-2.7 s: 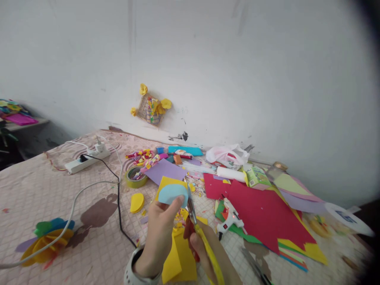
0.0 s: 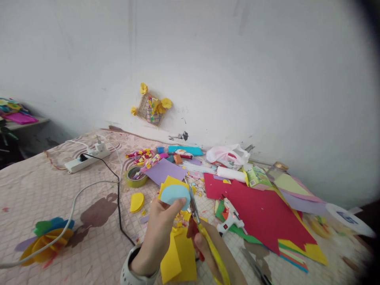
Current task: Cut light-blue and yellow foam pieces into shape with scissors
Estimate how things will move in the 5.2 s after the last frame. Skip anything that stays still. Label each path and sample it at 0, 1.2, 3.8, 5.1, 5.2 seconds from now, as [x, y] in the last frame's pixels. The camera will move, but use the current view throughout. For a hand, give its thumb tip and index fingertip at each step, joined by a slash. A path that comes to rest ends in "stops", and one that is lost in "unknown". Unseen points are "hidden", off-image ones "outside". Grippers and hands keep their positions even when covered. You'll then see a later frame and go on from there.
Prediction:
scissors with yellow and red handles: [198, 222] [198, 223] [199, 222] [221, 220] [213, 220]
light-blue and yellow foam pieces: [175, 194] [174, 194] [173, 194] [188, 203] [177, 194]
left hand: [186, 198]/[186, 196] [183, 199]/[184, 197] [182, 198]/[183, 197] [197, 210]/[197, 212] [186, 197]/[187, 198]
right hand: [198, 233]/[188, 239] [199, 238]/[192, 245] [197, 239]/[196, 245] [204, 225]/[206, 219] [201, 230]/[200, 221]

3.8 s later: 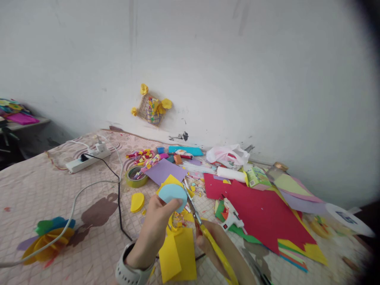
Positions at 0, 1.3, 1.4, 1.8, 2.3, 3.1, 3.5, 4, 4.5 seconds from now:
scissors with yellow and red handles: [199, 222] [221, 219] [213, 219] [188, 226] [195, 223] [196, 222] stops
light-blue and yellow foam pieces: [173, 194] [188, 203] [177, 194] [158, 186] [175, 195] stops
left hand: [182, 198]/[183, 197] [197, 209]/[197, 211] [186, 196]/[186, 198] [170, 186]/[169, 185] [185, 197]/[185, 198] [187, 199]/[187, 203] [188, 199]/[187, 202] [187, 200]/[187, 202] [187, 200]/[186, 199]
right hand: [196, 238]/[196, 244] [203, 224]/[205, 218] [200, 229]/[200, 221] [182, 238]/[182, 242] [191, 234]/[185, 237] [191, 234]/[187, 236] unknown

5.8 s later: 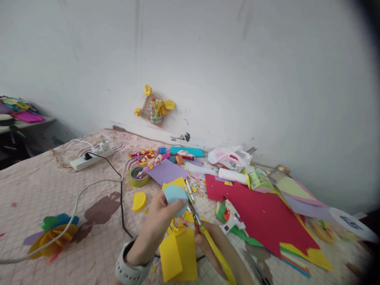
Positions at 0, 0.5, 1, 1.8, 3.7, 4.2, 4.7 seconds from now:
scissors with yellow and red handles: [199, 224] [200, 224] [200, 225] [200, 226] [204, 227] [233, 215] [232, 215]
light-blue and yellow foam pieces: [176, 196] [176, 196] [176, 196] [174, 197] [173, 197] [206, 227] [204, 230]
right hand: [194, 233]/[187, 236] [198, 234]/[194, 242] unknown

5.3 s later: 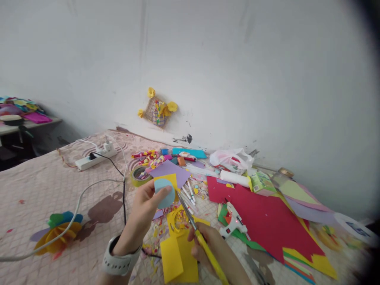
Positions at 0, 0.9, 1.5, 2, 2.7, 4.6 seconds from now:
light-blue and yellow foam pieces: [165, 190] [180, 203] [180, 204] [180, 204] [184, 209] [188, 218]
left hand: [173, 187]/[172, 187] [189, 200]/[187, 203] [190, 199]/[187, 200] [189, 200]/[186, 203] [193, 205]/[190, 207] [196, 215]/[193, 218]
right hand: [186, 249]/[191, 242] [199, 248]/[192, 239] [200, 248]/[195, 245] [200, 250]/[198, 248] unknown

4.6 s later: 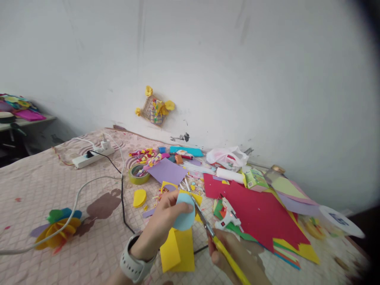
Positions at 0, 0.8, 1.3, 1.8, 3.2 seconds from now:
scissors with yellow and red handles: hidden hidden [242, 206] [221, 200] [205, 228]
light-blue and yellow foam pieces: [185, 211] [185, 210] [194, 220] [195, 223] [183, 212]
left hand: [193, 207]/[190, 210] [193, 207]/[191, 209] [202, 221]/[200, 223] [204, 219]/[202, 224] [191, 202]/[186, 210]

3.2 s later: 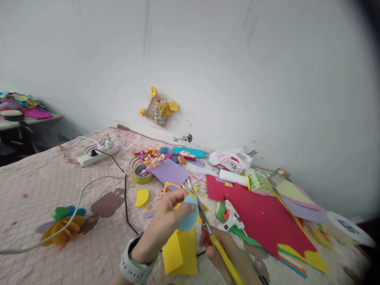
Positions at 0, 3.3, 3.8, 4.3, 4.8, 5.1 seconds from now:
scissors with yellow and red handles: [209, 231] hidden hidden [225, 242] [226, 242] [227, 243]
light-blue and yellow foam pieces: [188, 214] [188, 223] [188, 224] [188, 225] stops
left hand: [196, 204]/[190, 212] [197, 217]/[195, 220] [198, 219]/[196, 221] [198, 219]/[194, 221] [199, 220]/[193, 220] [198, 222]/[195, 223]

